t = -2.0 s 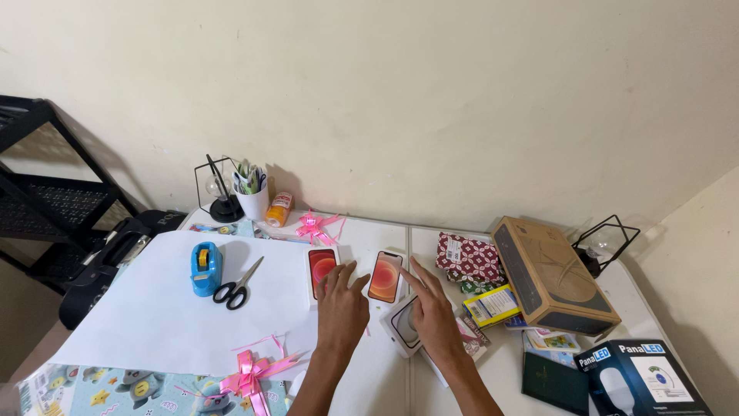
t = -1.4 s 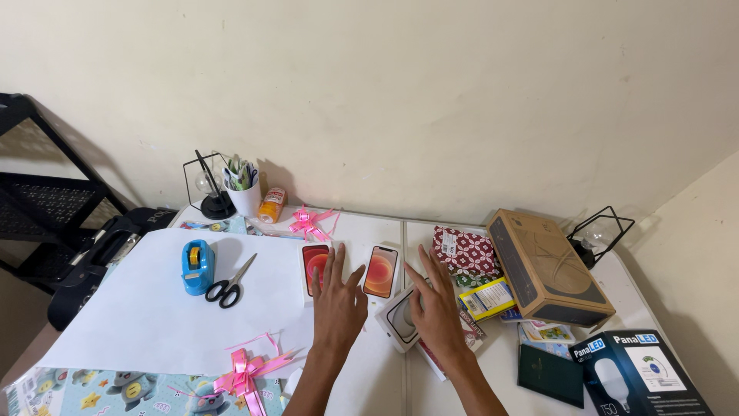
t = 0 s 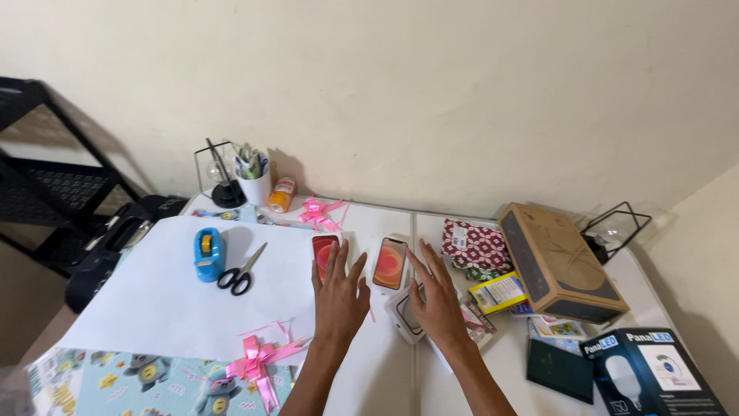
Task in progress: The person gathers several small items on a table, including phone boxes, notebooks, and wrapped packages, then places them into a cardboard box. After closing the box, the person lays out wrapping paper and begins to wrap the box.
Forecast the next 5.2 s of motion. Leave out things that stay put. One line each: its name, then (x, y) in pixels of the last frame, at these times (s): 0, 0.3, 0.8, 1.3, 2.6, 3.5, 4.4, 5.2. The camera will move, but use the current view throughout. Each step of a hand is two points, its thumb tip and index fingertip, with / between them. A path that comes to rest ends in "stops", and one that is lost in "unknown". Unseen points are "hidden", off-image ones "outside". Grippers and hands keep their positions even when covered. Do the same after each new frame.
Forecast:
white phone box with orange screen picture: (390, 265) (390, 265) (390, 265) (390, 263) (381, 254) (489, 290) (634, 346) (654, 372)
white phone box with red screen picture: (326, 255) (326, 255) (326, 255) (338, 256) (346, 263) (354, 267) stops
black PanaLED light bulb box: (647, 372) (647, 372) (647, 372) (647, 372) (647, 372) (647, 372) (677, 398) outside
left hand: (361, 282)/(362, 254) (336, 284)/(341, 256) (361, 276)/(335, 255) (360, 273)/(316, 253) (355, 271)/(324, 255) (487, 291)/(463, 266) (641, 341)/(617, 310) (674, 368)/(638, 333)
right hand: (413, 282)/(408, 249) (385, 281)/(382, 251) (387, 280)/(406, 255) (394, 280)/(420, 253) (383, 259)/(400, 238) (510, 294)/(511, 276) (643, 388)/(668, 347) (731, 400)/outside

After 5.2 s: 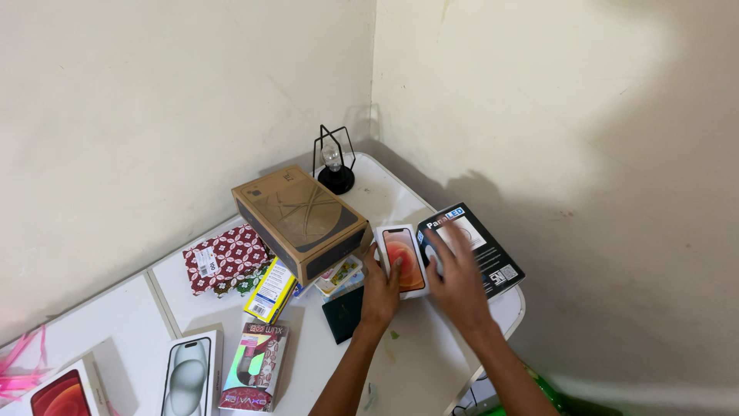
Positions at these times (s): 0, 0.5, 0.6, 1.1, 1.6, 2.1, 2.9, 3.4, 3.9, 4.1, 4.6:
white phone box with red screen picture: (67, 396) (67, 396) (67, 396) (67, 396) (67, 396) (67, 396) (67, 396) (67, 396) (54, 409) (50, 410) (66, 390)
brown cardboard box: (300, 220) (300, 220) (300, 220) (303, 219) (282, 221) (258, 241) (255, 222) (249, 229) stops
left hand: (400, 256)/(374, 241) (400, 269)/(377, 248) (398, 271)/(374, 249) (341, 264)/(337, 263) (265, 264)/(221, 262) (222, 263)/(193, 268) (200, 255)/(169, 244) (144, 332)/(116, 314) outside outside (49, 410)/outside
right hand: (430, 259)/(428, 229) (442, 267)/(429, 242) (441, 268)/(426, 242) (358, 238)/(366, 216) (335, 240)/(333, 224) (289, 273)/(298, 241) (243, 279)/(242, 253) (155, 341)/(133, 314) (87, 411)/(82, 375) outside/(69, 387) (95, 402)/(95, 350)

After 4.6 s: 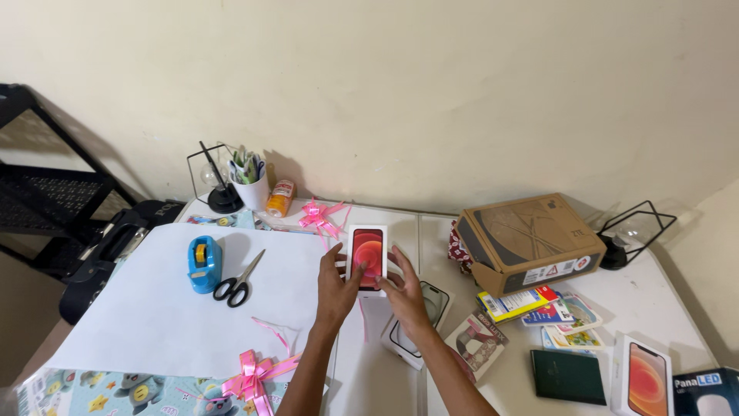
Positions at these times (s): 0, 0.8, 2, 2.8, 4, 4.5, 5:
white phone box with red screen picture: (367, 259) (512, 284) (619, 317) (625, 306) (610, 298) (597, 299) (618, 323)
left hand: (364, 264)/(339, 244) (511, 290)/(501, 258) (609, 313)/(600, 284) (622, 292)/(616, 282) (614, 332)/(607, 278) (616, 326)/(606, 288) (601, 317)/(593, 297)
right hand: (379, 280)/(393, 248) (532, 294)/(558, 271) (656, 356)/(655, 335) (628, 344)/(653, 325) (641, 324)/(611, 302) (626, 319)/(595, 300) (638, 331)/(629, 317)

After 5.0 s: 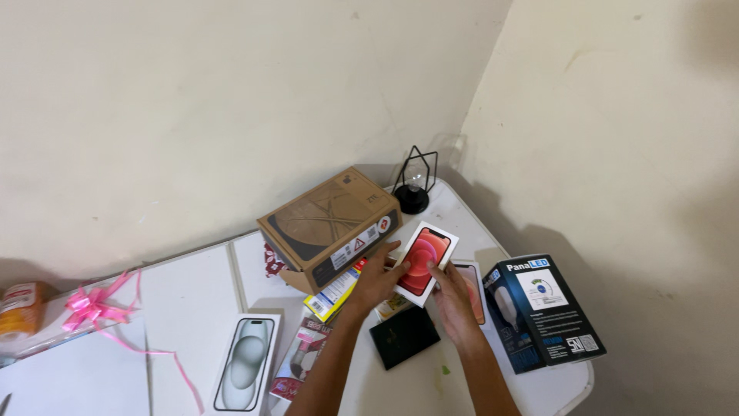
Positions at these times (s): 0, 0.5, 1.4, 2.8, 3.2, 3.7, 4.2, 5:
white phone box with red screen picture: (423, 262) (427, 240) stops
white phone box with pale green screen picture: (245, 364) (245, 364) (245, 364) (259, 349) (279, 328) (366, 301) (435, 281) (448, 275)
left hand: (405, 266)/(399, 248) (419, 243)/(409, 229) (407, 255)/(411, 237) (279, 365)/(222, 354) (267, 329)/(242, 315) (347, 316)/(334, 280) (426, 294)/(409, 266) (400, 291)/(407, 276)
right hand: (433, 264)/(429, 253) (444, 270)/(448, 249) (432, 279)/(433, 249) (279, 361)/(277, 341) (288, 342)/(302, 300) (384, 304)/(392, 277) (450, 289)/(458, 264) (428, 297)/(429, 269)

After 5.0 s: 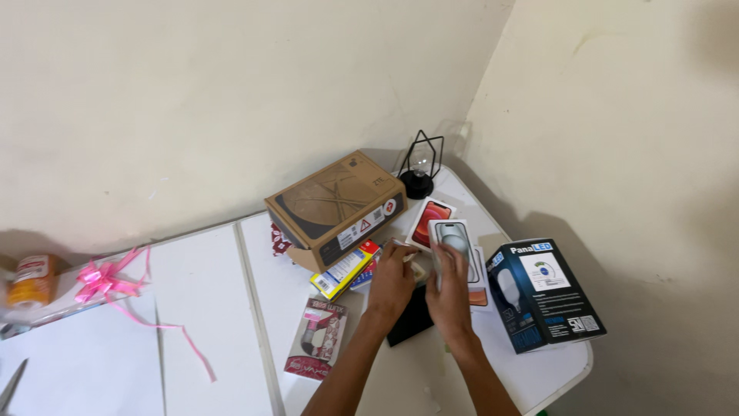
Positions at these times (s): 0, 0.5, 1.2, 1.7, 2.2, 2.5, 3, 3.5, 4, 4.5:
brown cardboard box: (336, 207) (336, 207) (336, 207) (336, 207) (336, 207) (336, 204) (336, 201) (284, 242) (215, 291) (210, 317)
small pink and maroon product box: (315, 339) (334, 333) (355, 302) (410, 247) (401, 252) (407, 255) stops
left hand: (406, 266)/(413, 251) (318, 302)/(304, 285) (347, 287)/(334, 282) (391, 247)/(387, 232) (368, 253)/(376, 242) (330, 251)/(309, 222) (314, 256)/(298, 228) (222, 303)/(210, 274) (147, 373)/(116, 340) outside/(63, 361)
right hand: (433, 272)/(435, 244) (333, 314)/(341, 290) (359, 295)/(367, 274) (401, 274)/(417, 242) (384, 282)/(396, 246) (352, 260)/(361, 229) (358, 245)/(371, 224) (349, 239)/(371, 217) (266, 341)/(282, 275) (274, 333)/(271, 285)

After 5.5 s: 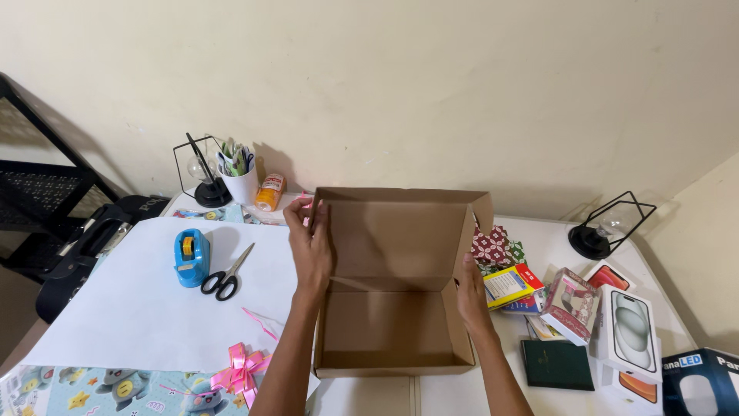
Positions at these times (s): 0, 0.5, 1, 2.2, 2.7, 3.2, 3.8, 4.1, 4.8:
brown cardboard box: (395, 285) (390, 285) (387, 296) (374, 287) (370, 291) stops
maroon and white patterned notebook: (490, 245) (490, 245) (490, 245) (490, 245) (490, 245) (507, 233) (559, 234) (504, 265) (408, 333)
left hand: (321, 208)/(312, 205) (333, 241)/(325, 218) (324, 241)/(322, 241) (367, 247)/(356, 213) (474, 270)/(484, 253) (468, 270)/(479, 247) (494, 257)/(489, 244) (451, 262)/(444, 240) (390, 314)/(379, 299)
right hand: (470, 260)/(463, 252) (448, 256)/(453, 251) (453, 262)/(447, 264) (444, 273)/(450, 252) (492, 276)/(504, 255) (493, 274)/(510, 252) (524, 258)/(544, 231) (474, 267)/(497, 236) (438, 302)/(434, 277)

